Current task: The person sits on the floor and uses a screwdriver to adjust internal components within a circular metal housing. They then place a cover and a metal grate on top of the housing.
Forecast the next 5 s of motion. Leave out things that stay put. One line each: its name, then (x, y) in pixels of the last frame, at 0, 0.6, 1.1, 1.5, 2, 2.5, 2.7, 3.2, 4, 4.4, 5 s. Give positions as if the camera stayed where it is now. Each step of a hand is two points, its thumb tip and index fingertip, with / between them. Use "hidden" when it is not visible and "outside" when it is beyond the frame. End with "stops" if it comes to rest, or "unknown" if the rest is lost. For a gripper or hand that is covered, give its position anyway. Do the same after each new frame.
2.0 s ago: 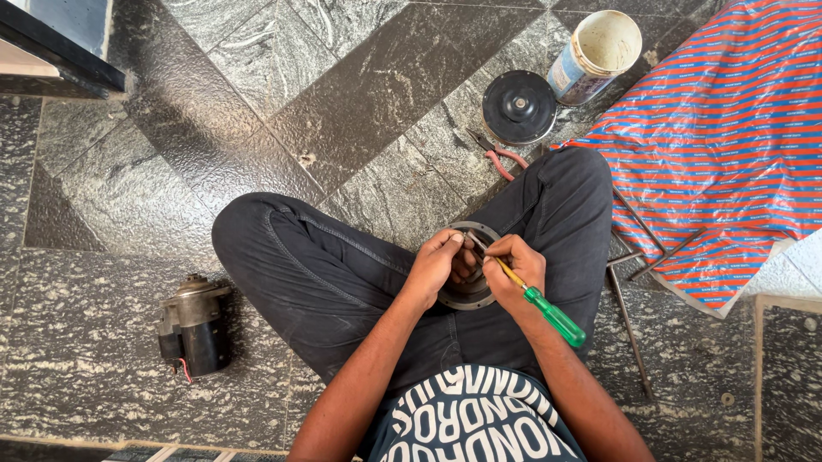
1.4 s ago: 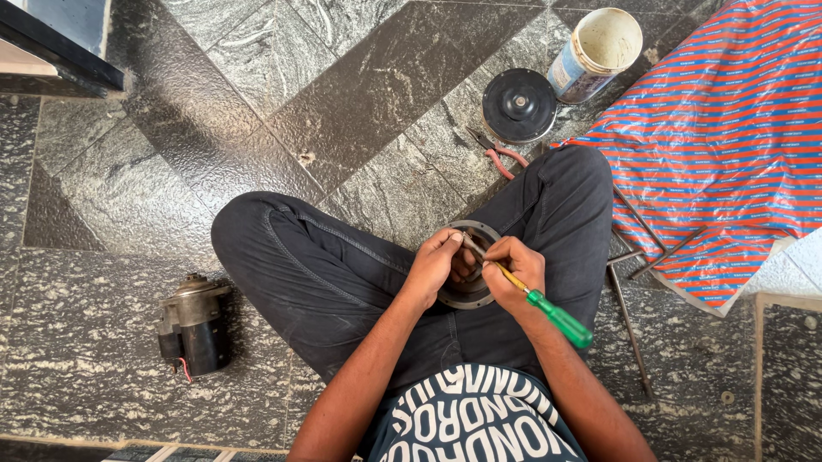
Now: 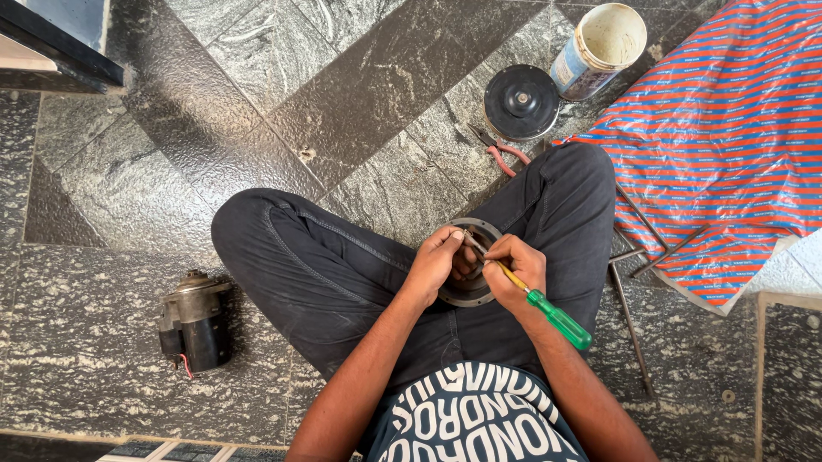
green-handled screwdriver: (529, 293) (539, 288) (563, 269) (556, 273) (534, 283) (528, 293) stops
left hand: (457, 232)/(469, 244) (452, 232)/(466, 242) (464, 283)/(447, 259) (464, 273)/(449, 261) (451, 237)/(454, 230) (456, 235)/(468, 241) stops
right hand: (490, 260)/(491, 257) (501, 254)/(500, 252) (525, 243)/(525, 239) (513, 247)/(516, 241) (491, 253)/(494, 250) (488, 260)/(491, 256) (485, 261)/(487, 257) (482, 263)/(487, 260) (486, 259)/(486, 255) (481, 256)/(482, 254) (484, 263)/(485, 259)

